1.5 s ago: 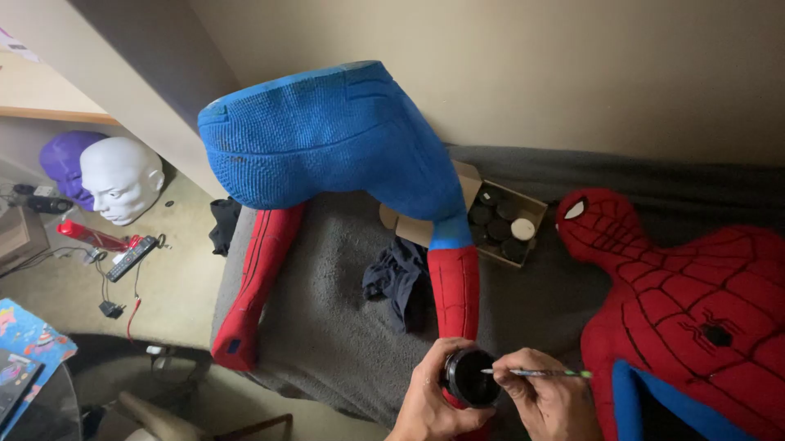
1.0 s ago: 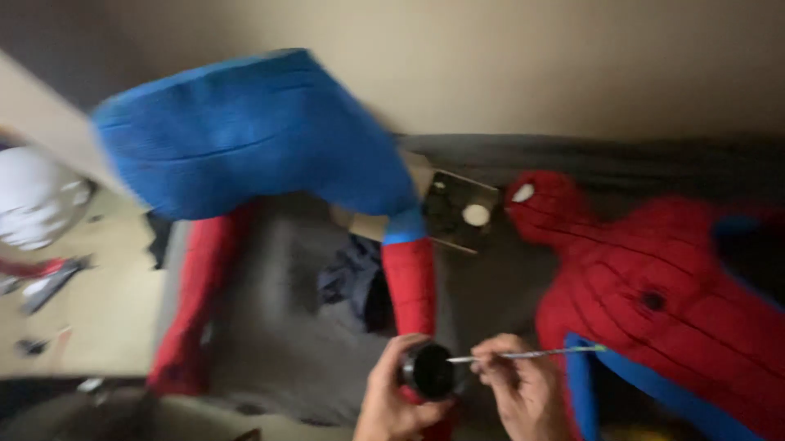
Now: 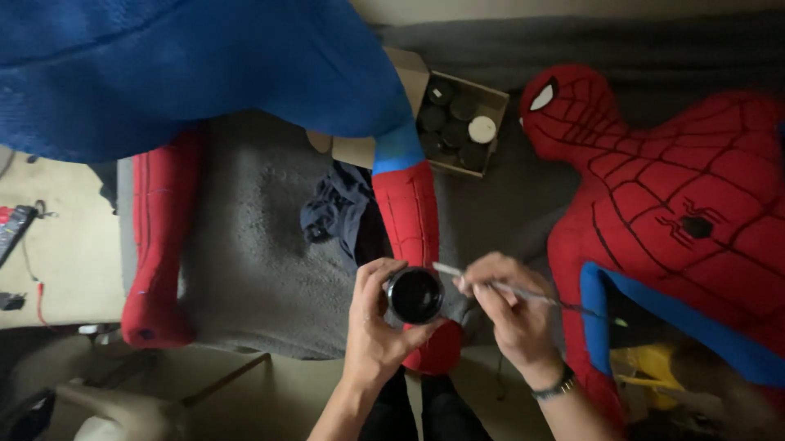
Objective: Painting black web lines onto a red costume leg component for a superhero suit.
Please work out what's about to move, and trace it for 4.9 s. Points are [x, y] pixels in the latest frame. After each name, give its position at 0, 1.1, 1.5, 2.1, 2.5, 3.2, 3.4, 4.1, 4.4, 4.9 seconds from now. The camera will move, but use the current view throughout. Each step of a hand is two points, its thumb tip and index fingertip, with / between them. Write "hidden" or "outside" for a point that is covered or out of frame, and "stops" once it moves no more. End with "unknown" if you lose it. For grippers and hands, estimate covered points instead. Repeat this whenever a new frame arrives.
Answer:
open jar of black paint: [413, 295] [464, 315] [478, 300] [467, 307] [467, 317] [428, 311] [419, 315] [405, 306] stops
thin paintbrush with green tip: [525, 293] [504, 302] [521, 293] [515, 302] [512, 306] [536, 261] [505, 203] [470, 171] [468, 174] [460, 173]
left hand: [439, 322]/[404, 265] [470, 394]/[420, 269] unknown
right hand: [479, 282]/[470, 281] [448, 358]/[496, 266] [459, 346]/[509, 256] [438, 338]/[516, 258] [439, 354]/[509, 271] [500, 270]/[510, 229] [489, 202]/[478, 200] [442, 172]/[441, 174] [440, 175]/[440, 175] [435, 172]/[434, 173]

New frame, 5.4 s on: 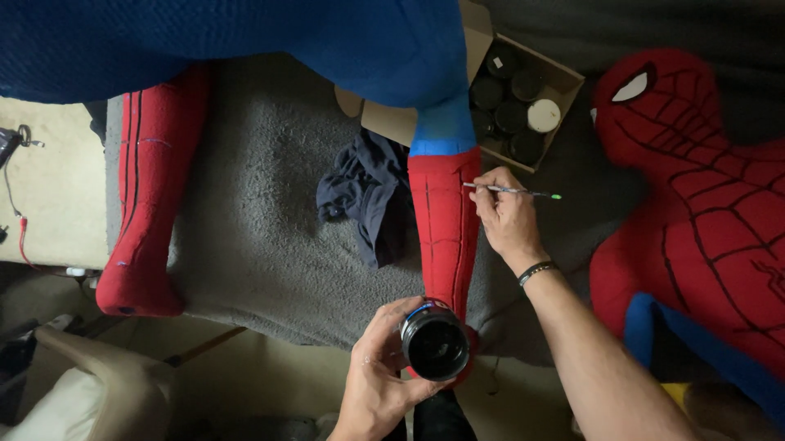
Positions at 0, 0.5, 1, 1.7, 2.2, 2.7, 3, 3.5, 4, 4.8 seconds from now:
open jar of black paint: [434, 342] [435, 344] [432, 343] [433, 344] [435, 343] [465, 350] [480, 368] [483, 367] [425, 373] [411, 366]
thin paintbrush with green tip: [510, 190] [506, 205] [512, 183] [513, 199] [539, 238] [598, 417] [589, 432] [645, 403] [543, 274] [507, 252]
left hand: [452, 378]/[425, 303] [454, 380]/[426, 303] [449, 379]/[423, 305] [448, 379]/[423, 305] [450, 380]/[423, 304] [481, 384]/[453, 315] [499, 402]/[468, 330] [496, 404]/[470, 329] [444, 413]/[417, 336] [429, 404]/[406, 327]
right hand: [481, 184]/[479, 183] [476, 201]/[477, 204] [481, 181]/[478, 182] [481, 194]/[480, 195] [496, 232]/[495, 228] [530, 390]/[528, 383] [527, 404]/[525, 396] [565, 388]/[557, 383] [497, 252]/[500, 256] [477, 228]/[479, 231]

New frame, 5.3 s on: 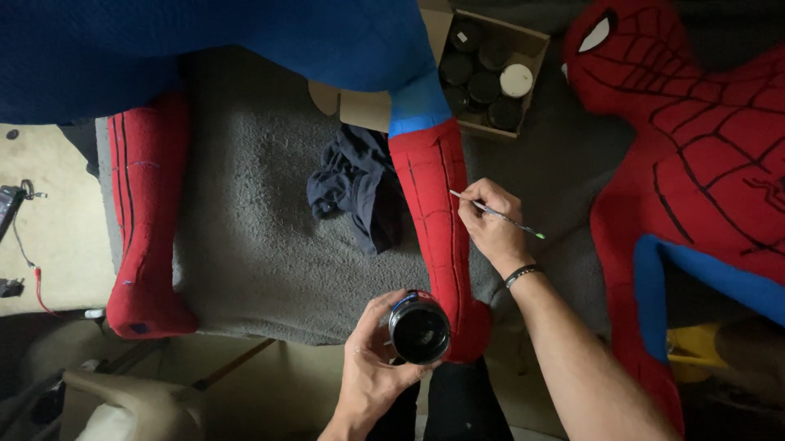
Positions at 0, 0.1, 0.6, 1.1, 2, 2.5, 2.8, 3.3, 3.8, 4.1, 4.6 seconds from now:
open jar of black paint: [418, 328] [419, 329] [419, 329] [415, 328] [418, 334] [451, 350] [474, 366] [483, 382] [447, 372] [434, 375] [430, 369]
thin paintbrush with green tip: [495, 213] [496, 217] [502, 236] [508, 200] [501, 262] [594, 386] [571, 426] [594, 416] [574, 305] [523, 264] [513, 256]
left hand: [441, 363]/[408, 293] [442, 362]/[409, 292] [441, 362]/[408, 293] [436, 359]/[406, 292] [439, 369]/[407, 298] [469, 387]/[440, 315] [489, 402]/[460, 333] [498, 423]/[470, 345] [472, 406]/[432, 337] [456, 408]/[417, 341] [453, 401]/[414, 335]
right hand: [465, 196]/[469, 197] [465, 199]/[470, 201] [470, 226]/[474, 228] [472, 191]/[477, 194] [472, 250]/[476, 249] [557, 376]/[543, 371] [502, 413]/[510, 399] [527, 420]/[525, 409] [514, 289]/[522, 288] [478, 249]/[487, 253] [472, 240]/[482, 242]

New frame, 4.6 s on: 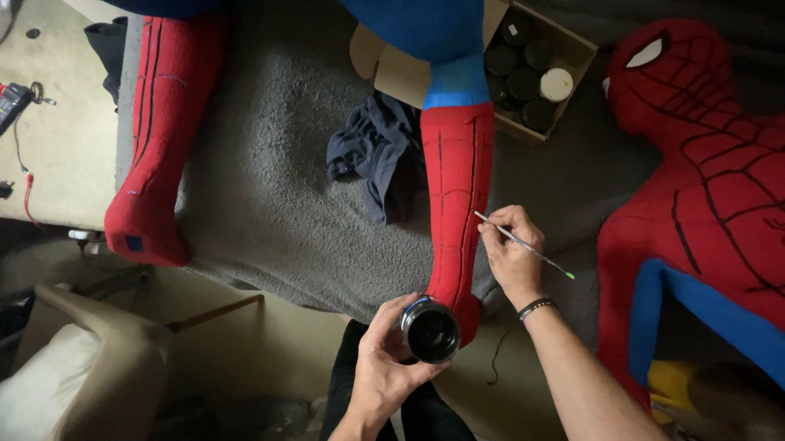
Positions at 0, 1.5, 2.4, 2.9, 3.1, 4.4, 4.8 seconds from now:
open jar of black paint: [430, 331] [433, 330] [432, 335] [432, 341] [434, 343] [462, 353] [427, 361]
thin paintbrush with green tip: [524, 244] [514, 266] [519, 273] [515, 308] [527, 314] [632, 373] [543, 304]
left hand: [448, 364]/[419, 297] [451, 364]/[421, 295] [448, 368]/[419, 300] [452, 376]/[422, 306] [453, 376]/[422, 309] [476, 386]/[451, 318] [446, 394]/[415, 327]
right hand: [487, 222]/[496, 225] [479, 253]/[485, 253] [483, 254]/[490, 255] [479, 291]/[487, 291] [484, 300]/[492, 299] [584, 352]/[556, 349] [498, 285]/[502, 291]

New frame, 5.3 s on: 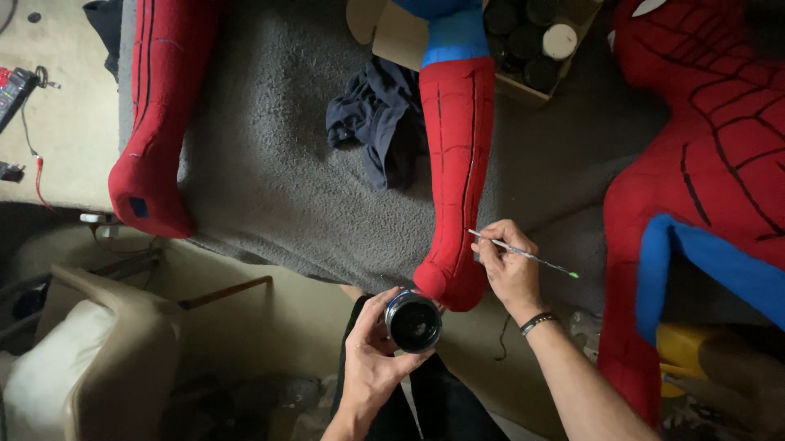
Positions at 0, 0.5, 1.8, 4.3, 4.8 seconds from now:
thin paintbrush with green tip: [521, 252] [516, 253] [495, 307] hidden hidden
right hand: [482, 236]/[486, 238] [478, 239]/[484, 239] [460, 299]/[467, 301] unknown

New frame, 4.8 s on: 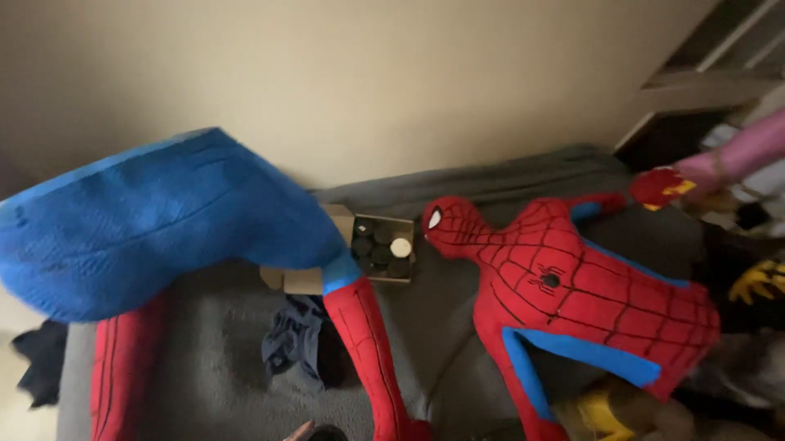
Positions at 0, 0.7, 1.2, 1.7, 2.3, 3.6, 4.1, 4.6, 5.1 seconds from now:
open jar of black paint: hidden [380, 412] [409, 401] [423, 400] [395, 403] [354, 440] outside [357, 435] [360, 432]
thin paintbrush with green tip: hidden hidden [453, 401] [465, 393] [472, 331] [397, 290] [397, 291] [398, 297] [401, 302]

